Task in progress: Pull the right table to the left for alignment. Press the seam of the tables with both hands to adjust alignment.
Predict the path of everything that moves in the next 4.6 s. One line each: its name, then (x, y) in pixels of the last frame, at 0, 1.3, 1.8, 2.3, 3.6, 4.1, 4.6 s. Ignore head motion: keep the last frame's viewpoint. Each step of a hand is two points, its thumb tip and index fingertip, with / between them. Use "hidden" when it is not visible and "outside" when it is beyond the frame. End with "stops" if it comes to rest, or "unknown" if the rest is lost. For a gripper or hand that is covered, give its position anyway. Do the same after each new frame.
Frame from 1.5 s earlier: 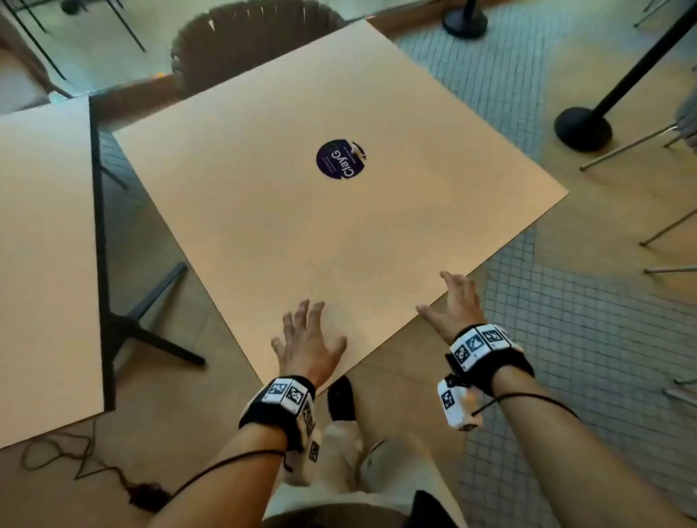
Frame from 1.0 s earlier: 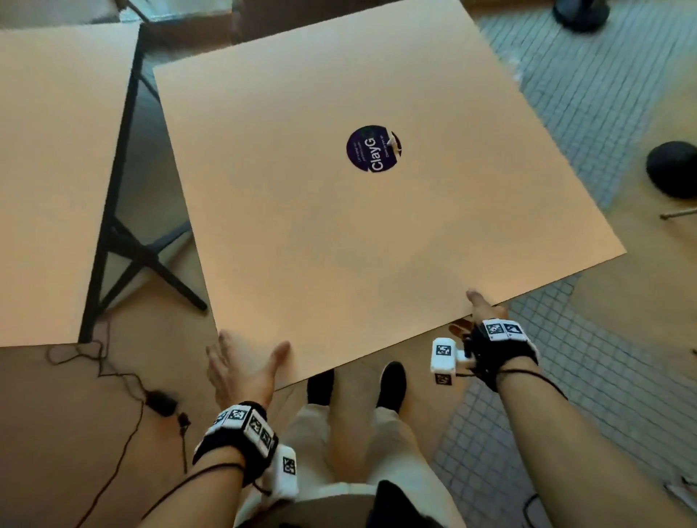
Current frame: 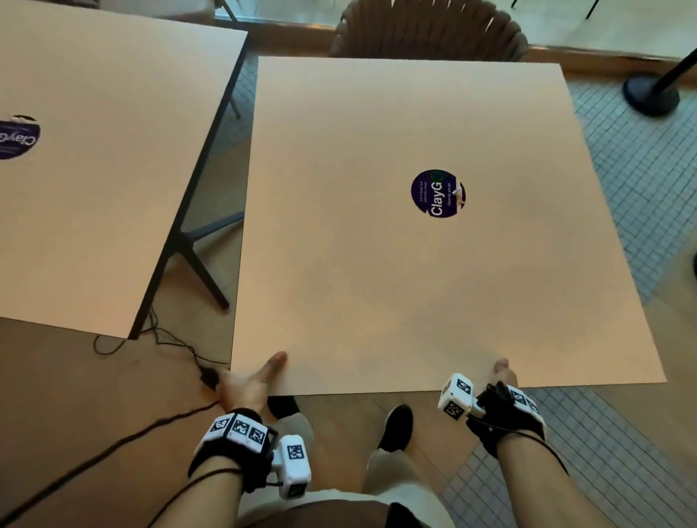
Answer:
square beige table with purple sticker: (436, 202) (375, 204) (372, 207) (375, 198) stops
left hand: (286, 352)/(245, 365) (183, 316)/(190, 346) (170, 314)/(183, 343) (166, 304)/(177, 340) (93, 331)/(99, 334) (89, 329)/(83, 313) (110, 340)/(115, 281)
right hand: (503, 356)/(480, 374) (416, 363)/(388, 383) (392, 365)/(371, 382) (406, 355)/(394, 386) (284, 356)/(276, 371) (209, 331)/(209, 354) (179, 318)/(189, 331)

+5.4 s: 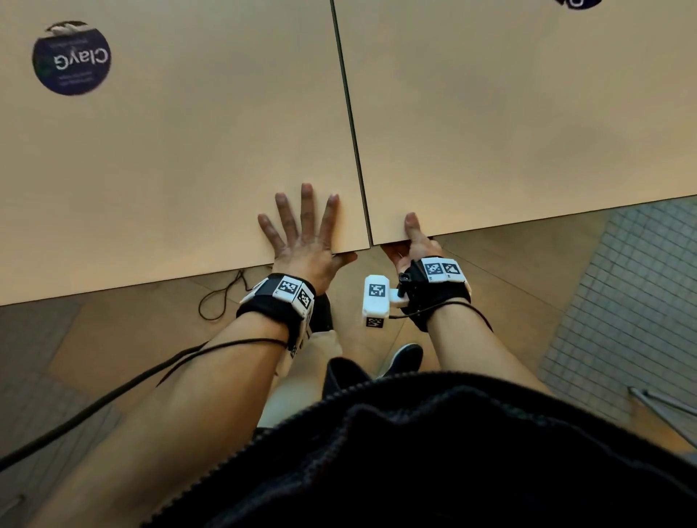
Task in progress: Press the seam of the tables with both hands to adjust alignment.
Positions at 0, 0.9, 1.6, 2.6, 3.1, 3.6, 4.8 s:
square beige table with purple sticker: (550, 44) (539, 56) outside outside outside outside outside
left hand: (357, 253)/(331, 195) (355, 254)/(329, 195) (354, 256)/(329, 195) (358, 251)/(336, 202) (352, 245)/(319, 210) (353, 243)/(322, 210) (413, 235)/(389, 204)
right hand: (404, 218)/(401, 226) (402, 216)/(396, 235) (357, 240)/(373, 249) (402, 222)/(408, 244) (408, 214)/(402, 231) (408, 217)/(401, 238) (468, 219)/(455, 239)

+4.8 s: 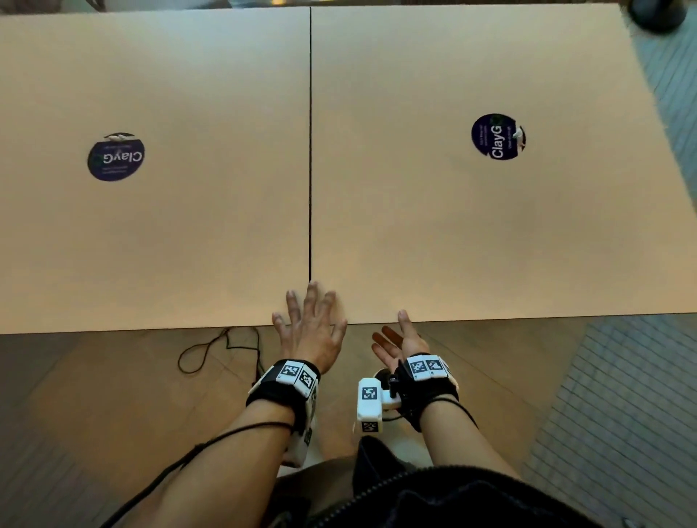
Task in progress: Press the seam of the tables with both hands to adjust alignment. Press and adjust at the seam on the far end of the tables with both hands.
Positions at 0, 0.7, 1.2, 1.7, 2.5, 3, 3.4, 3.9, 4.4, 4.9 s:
left hand: (345, 318)/(331, 289) (416, 303)/(407, 270) (432, 277)/(421, 247) (366, 309)/(317, 322) (332, 305)/(342, 319) (319, 318)/(325, 334) (312, 218)/(317, 229) (326, 81)/(318, 67) (293, 13)/outside (292, 18)/(287, 10)
right hand: (396, 309)/(390, 326) (484, 305)/(515, 316) (518, 292)/(531, 287) (570, 299)/(580, 306) (581, 297)/(563, 301) (423, 311)/(423, 339) (358, 243)/(360, 258) (360, 97)/(366, 95) (349, 22)/(354, 18) (339, 11)/(338, 3)

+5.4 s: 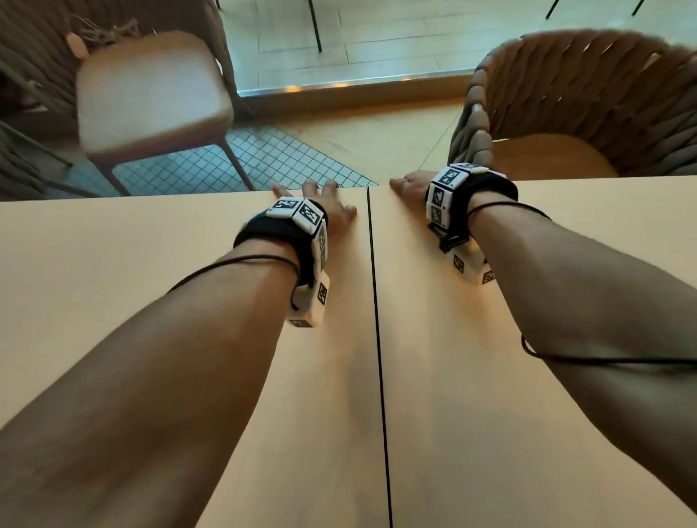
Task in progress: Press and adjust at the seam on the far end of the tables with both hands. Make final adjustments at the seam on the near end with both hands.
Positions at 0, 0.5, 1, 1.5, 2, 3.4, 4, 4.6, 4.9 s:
left hand: (352, 206)/(330, 187) (353, 206)/(333, 182) (353, 207)/(333, 186) (357, 205)/(339, 181) (365, 225)/(341, 185) (371, 495)/(348, 428) outside outside outside
right hand: (392, 180)/(410, 189) (387, 179)/(404, 193) (388, 177)/(404, 193) (386, 178)/(399, 190) (369, 219)/(378, 181) (489, 466)/(483, 405) outside outside outside

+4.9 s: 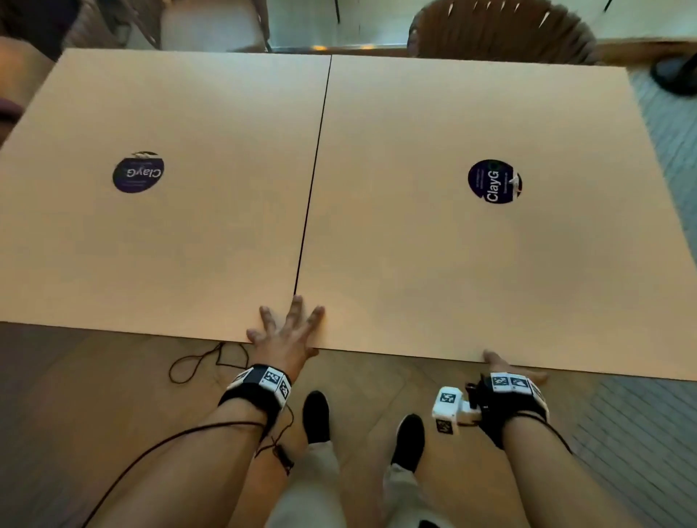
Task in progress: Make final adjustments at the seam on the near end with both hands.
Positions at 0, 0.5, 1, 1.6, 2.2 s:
left hand: (319, 346)/(319, 303) (308, 347)/(315, 306) (300, 353)/(296, 305) (296, 367)/(287, 312) (310, 350)/(302, 306)
right hand: (459, 356)/(496, 365) (494, 353)/(477, 362) (394, 342)/(382, 361) (369, 337)/(352, 348) (336, 345)/(339, 357)

